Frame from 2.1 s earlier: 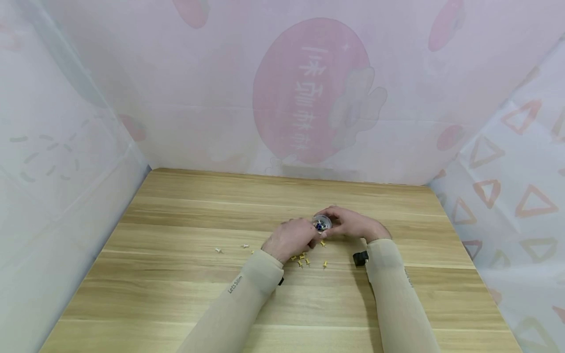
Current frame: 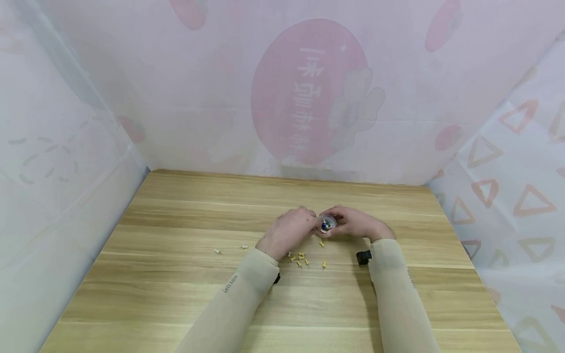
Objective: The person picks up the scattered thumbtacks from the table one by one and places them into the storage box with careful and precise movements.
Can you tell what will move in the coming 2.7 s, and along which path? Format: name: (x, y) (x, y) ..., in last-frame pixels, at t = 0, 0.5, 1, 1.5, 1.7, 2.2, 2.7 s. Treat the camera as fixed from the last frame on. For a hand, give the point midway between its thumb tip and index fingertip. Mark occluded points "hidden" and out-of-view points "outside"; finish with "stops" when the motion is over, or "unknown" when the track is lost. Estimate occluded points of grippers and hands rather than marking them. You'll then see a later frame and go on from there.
small clear round storage box: (327, 224) (334, 223) (334, 223) (332, 223) (330, 223) (320, 230) (318, 231)
left hand: (310, 231) (314, 243) (311, 249) (311, 248) (310, 243) (311, 226) (309, 225)

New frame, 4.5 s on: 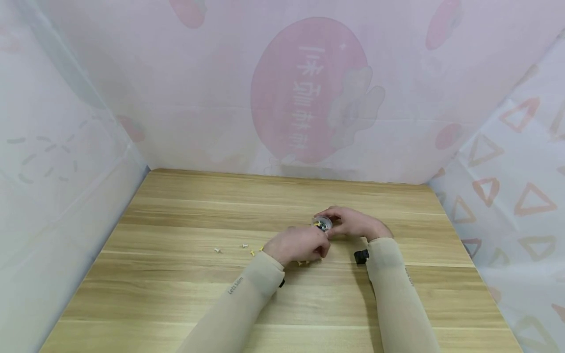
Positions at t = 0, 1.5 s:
left hand: (313, 257) (305, 225)

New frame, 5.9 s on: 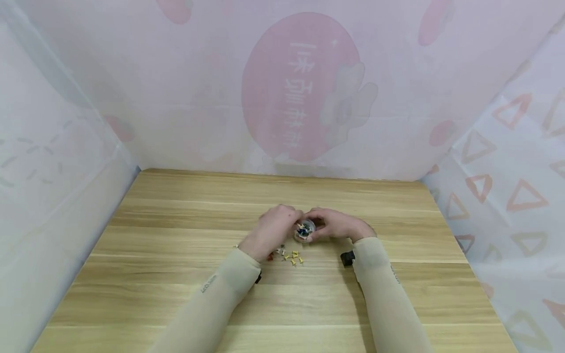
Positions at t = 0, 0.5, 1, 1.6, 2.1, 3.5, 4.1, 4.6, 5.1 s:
small clear round storage box: (305, 229) (305, 230) (304, 230) (303, 230) (303, 230) (300, 228) (294, 225) (266, 216) (259, 220)
left hand: (291, 225) (265, 226) (239, 237) (239, 240) (261, 232) (288, 222) (290, 227) (261, 216) (254, 218)
right hand: (295, 230) (294, 229) (294, 229) (294, 230) (294, 230) (293, 227) (290, 225) (290, 225) (280, 232)

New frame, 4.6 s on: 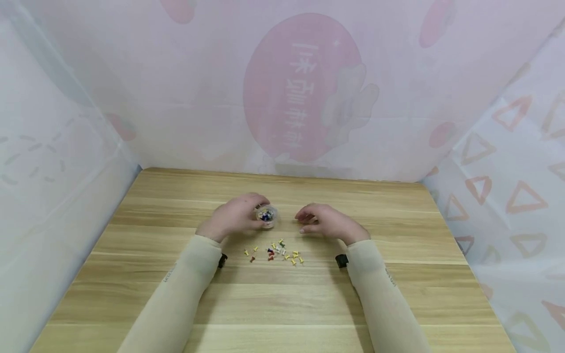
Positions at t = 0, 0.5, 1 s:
right hand: (290, 225) (281, 232) (274, 241)

